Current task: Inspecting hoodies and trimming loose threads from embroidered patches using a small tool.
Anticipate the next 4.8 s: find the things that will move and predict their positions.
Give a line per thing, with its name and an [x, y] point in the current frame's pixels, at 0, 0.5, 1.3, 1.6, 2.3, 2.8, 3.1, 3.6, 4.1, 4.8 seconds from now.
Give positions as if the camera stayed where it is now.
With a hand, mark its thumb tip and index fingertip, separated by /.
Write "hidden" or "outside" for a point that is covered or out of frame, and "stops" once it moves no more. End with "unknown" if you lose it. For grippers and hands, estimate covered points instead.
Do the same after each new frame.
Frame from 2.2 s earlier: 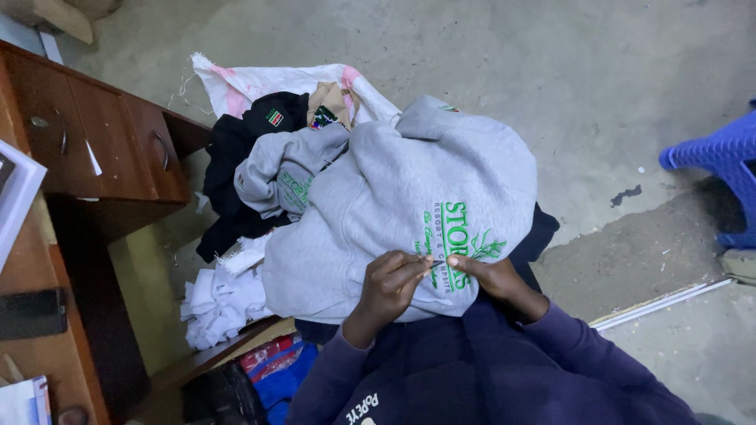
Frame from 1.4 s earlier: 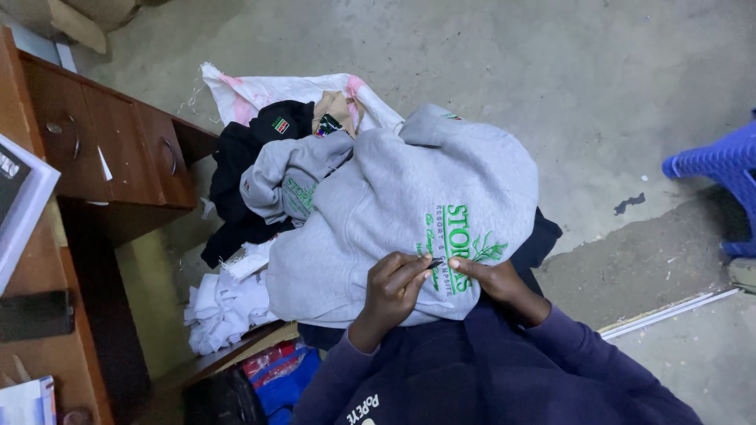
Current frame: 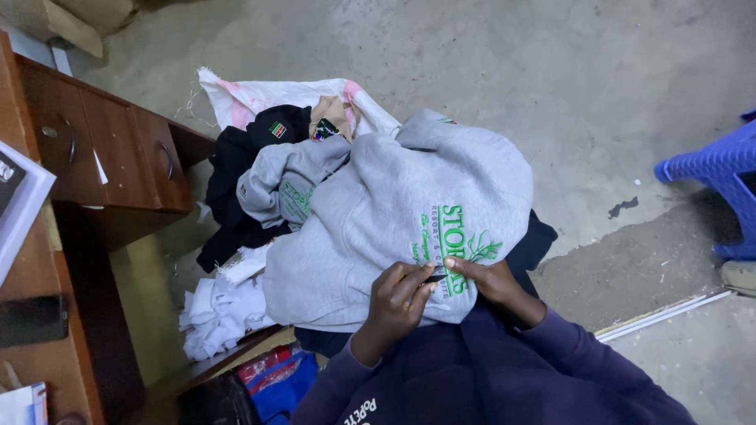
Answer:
right hand: [446, 257]/[443, 248] [447, 254]/[442, 244] [445, 254]/[441, 243] [445, 256]/[442, 245] [444, 252]/[440, 239] [440, 252]/[439, 238] [441, 254]/[440, 238] [444, 253]/[444, 230] [446, 255]/[447, 224] [446, 255]/[447, 223]

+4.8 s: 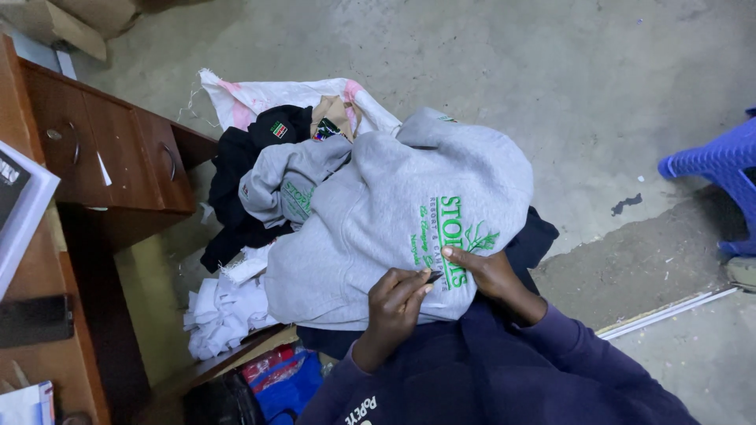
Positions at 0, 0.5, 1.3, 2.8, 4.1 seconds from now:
grey hoodie with green STORMS logo and Kenya flag patch: [404, 218] [403, 219] [404, 218] [406, 244] [397, 236]
small black thread snips: [431, 279] [429, 278] [434, 286] [430, 328] [417, 316]
left hand: [428, 284]/[429, 271] [426, 283]/[429, 271] [432, 289]/[433, 273] [441, 332]/[441, 310] [418, 321]/[420, 307]
right hand: [444, 251]/[445, 219] [445, 251]/[446, 220] [446, 250]/[446, 218] [461, 277]/[451, 256] [443, 308]/[439, 272]

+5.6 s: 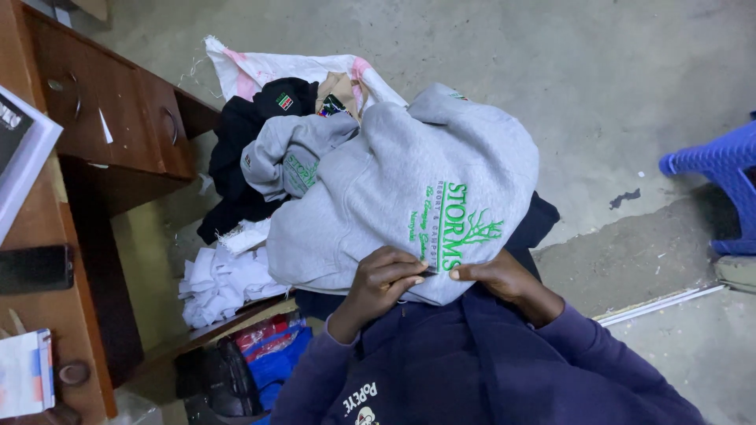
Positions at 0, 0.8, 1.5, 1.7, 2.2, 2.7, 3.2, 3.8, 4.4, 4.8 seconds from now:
left hand: [423, 277]/[427, 268] [433, 273]/[443, 261] [426, 270]/[435, 249] [423, 274]/[430, 254] [425, 272]/[435, 258] [429, 274]/[435, 261] [430, 269]/[435, 256] [429, 272]/[431, 249] [433, 273]/[436, 254] [433, 269]/[434, 248]

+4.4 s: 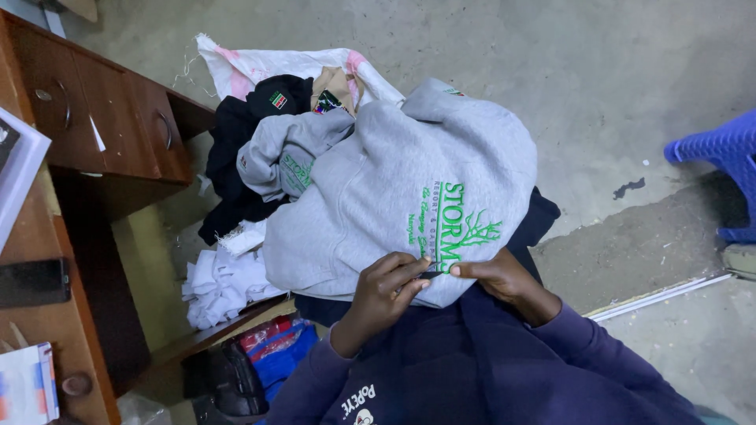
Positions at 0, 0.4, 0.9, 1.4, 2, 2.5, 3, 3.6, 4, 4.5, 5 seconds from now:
small black thread snips: [428, 275] [426, 270] [431, 266] [415, 286] [434, 240] [391, 208] [413, 216] [411, 216] [415, 213] [414, 208] [409, 224]
left hand: [429, 279]/[432, 260] [429, 274]/[430, 254] [430, 269]/[434, 258] [430, 291]/[439, 276] [441, 226]/[458, 211] [408, 216]/[394, 189] [414, 220]/[414, 205] [413, 218]/[416, 204] [419, 216]/[421, 202] [413, 213]/[416, 200] [414, 228]/[413, 212]
right hand: [448, 268]/[443, 235] [446, 268]/[442, 236] [449, 267]/[441, 234] [448, 247]/[438, 223] [451, 249]/[439, 224] [443, 241]/[432, 226] [448, 246]/[435, 230] [450, 246]/[436, 225] stops

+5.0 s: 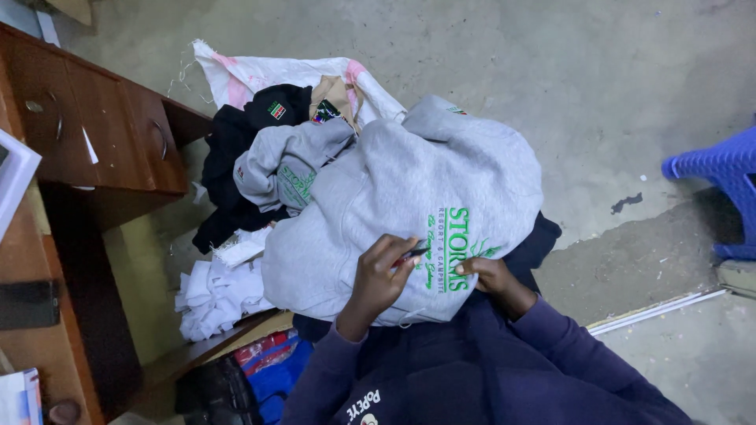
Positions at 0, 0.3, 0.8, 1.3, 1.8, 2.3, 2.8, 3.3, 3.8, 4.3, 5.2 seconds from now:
grey hoodie with green STORMS logo and Kenya flag patch: [408, 215] [406, 217] [405, 220] [406, 220] [406, 224] [410, 228] [408, 220] [390, 237] [391, 232] [399, 251] [397, 236]
small black thread snips: [415, 253] [417, 278] [422, 279] [415, 276] [398, 275] [418, 251] [439, 226] hidden hidden hidden hidden
left hand: [420, 257]/[419, 240] [419, 282]/[418, 266] [423, 282]/[423, 267] [417, 278]/[420, 265] [425, 289]/[424, 259] [399, 138]/[407, 121] [439, 206]/[447, 193] [436, 196]/[442, 182] [364, 161]/[362, 132] [350, 297]/[350, 274] [425, 283]/[418, 245]
right hand: [456, 269]/[440, 244] [457, 265]/[437, 239] [458, 264]/[438, 240] [459, 265]/[438, 241] [456, 268]/[437, 240] [457, 295]/[440, 271] [520, 152]/[522, 152] [423, 168]/[438, 141] [440, 131]/[434, 121] [497, 243]/[492, 241] [452, 255]/[439, 245]

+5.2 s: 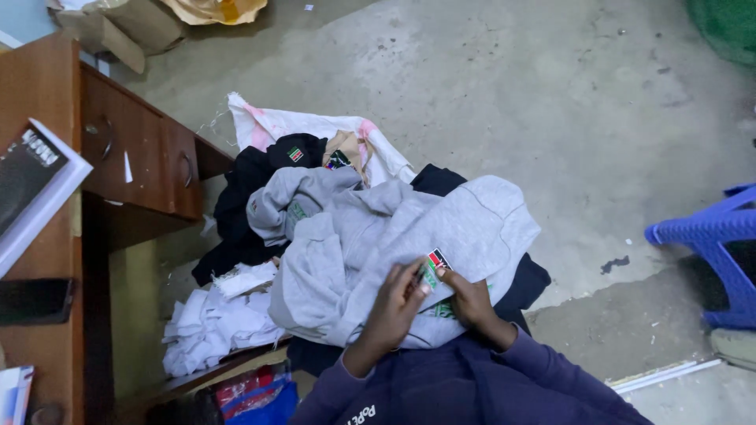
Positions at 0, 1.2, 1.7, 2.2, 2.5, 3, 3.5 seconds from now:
small black thread snips: hidden hidden [433, 290] [420, 271] [422, 268] [368, 253] [416, 272]
left hand: [426, 289]/[421, 256] [423, 270]/[421, 278] [426, 295]/[424, 264] [422, 279]/[418, 264] [422, 278]/[418, 263] [376, 266]/[370, 252] [413, 281]/[409, 264]
right hand: [451, 280]/[439, 269] [435, 284]/[434, 274] [441, 274]/[448, 255] [444, 280]/[446, 262] [444, 278]/[445, 262] [446, 284]/[445, 268] [452, 292]/[445, 279]

